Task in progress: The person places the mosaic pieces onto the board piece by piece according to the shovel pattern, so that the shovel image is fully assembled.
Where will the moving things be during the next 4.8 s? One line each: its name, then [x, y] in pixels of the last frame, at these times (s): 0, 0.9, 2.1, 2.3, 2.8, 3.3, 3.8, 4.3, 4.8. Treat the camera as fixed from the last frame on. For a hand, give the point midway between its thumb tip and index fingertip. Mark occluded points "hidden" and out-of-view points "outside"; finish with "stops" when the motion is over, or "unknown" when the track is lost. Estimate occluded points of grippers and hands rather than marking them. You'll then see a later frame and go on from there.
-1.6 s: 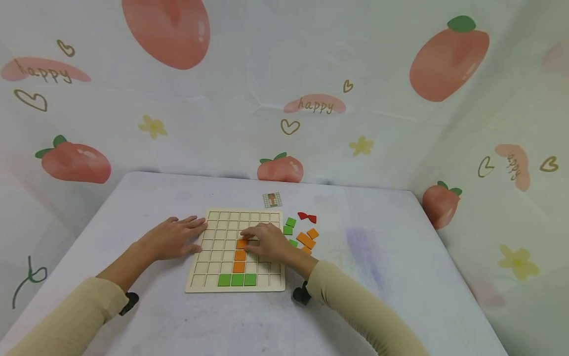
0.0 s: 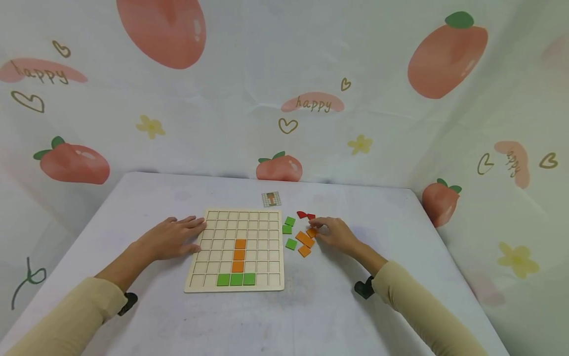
orange square tile: [312, 232] [308, 231] [260, 228] [254, 230] [244, 233] stops
right hand: [309, 231] [306, 231] [258, 227] [252, 228] [242, 232] [239, 233] [252, 233] [290, 236] [307, 240]

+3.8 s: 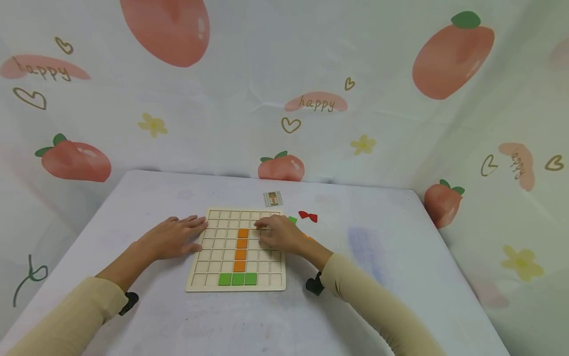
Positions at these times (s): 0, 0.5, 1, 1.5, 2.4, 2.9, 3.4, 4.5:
orange square tile: [311, 242] [312, 242] [313, 243] [314, 242] [292, 230] [266, 230] [255, 233] [253, 234]
right hand: [254, 233] [292, 236] [309, 240] [311, 242] [289, 228] [262, 228] [251, 231] [282, 238]

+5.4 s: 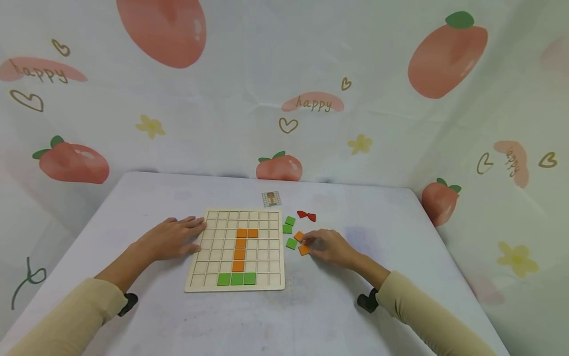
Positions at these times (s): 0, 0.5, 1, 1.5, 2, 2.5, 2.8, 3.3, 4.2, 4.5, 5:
orange square tile: [304, 250] [299, 241] [282, 227] [257, 223] [246, 222] stops
right hand: [302, 249] [296, 240] [279, 227] [255, 220] [243, 219] [241, 220] [241, 221] [250, 221] [298, 236] [299, 239] [290, 230]

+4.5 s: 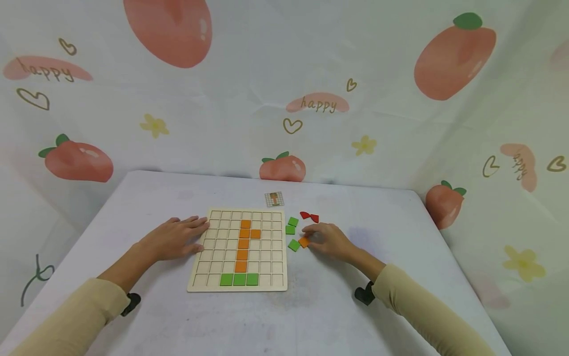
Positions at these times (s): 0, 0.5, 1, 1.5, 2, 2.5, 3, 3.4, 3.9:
orange square tile: [304, 241] [295, 233] [270, 228] [247, 229] [239, 233] [234, 233] stops
right hand: [302, 240] [293, 231] [268, 226] [244, 228] [233, 231] [229, 232] [231, 232] [258, 236] [291, 242]

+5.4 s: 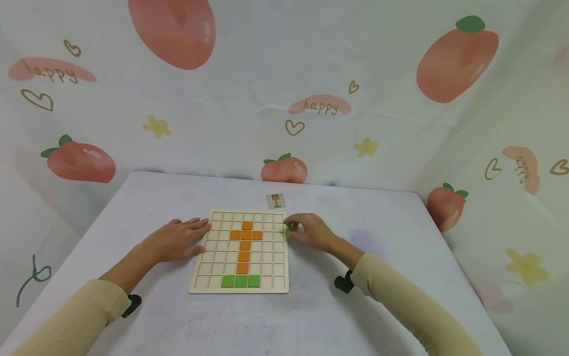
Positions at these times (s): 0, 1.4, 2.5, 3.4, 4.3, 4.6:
green square tile: [289, 232] [258, 225] stops
green square tile: [294, 223] [294, 223] [294, 223] [295, 222] [267, 215] [255, 216]
right hand: [283, 231] [252, 224] [286, 219] [294, 222] [266, 213] [253, 213]

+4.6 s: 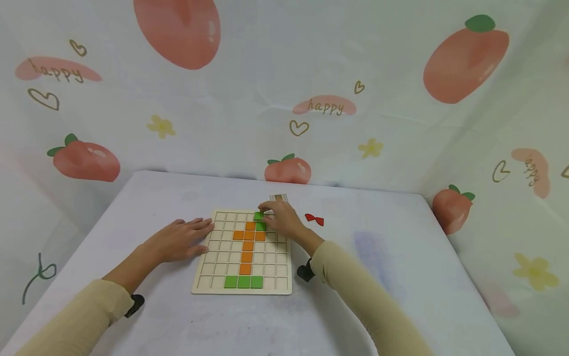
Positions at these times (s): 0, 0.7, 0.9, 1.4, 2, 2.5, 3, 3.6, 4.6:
green square tile: hidden hidden hidden hidden hidden [295, 232] [295, 230] [284, 220] [246, 225]
right hand: [257, 214] [251, 216] [249, 215] [248, 216] [265, 217] [294, 229] [295, 228] [284, 217] [243, 222]

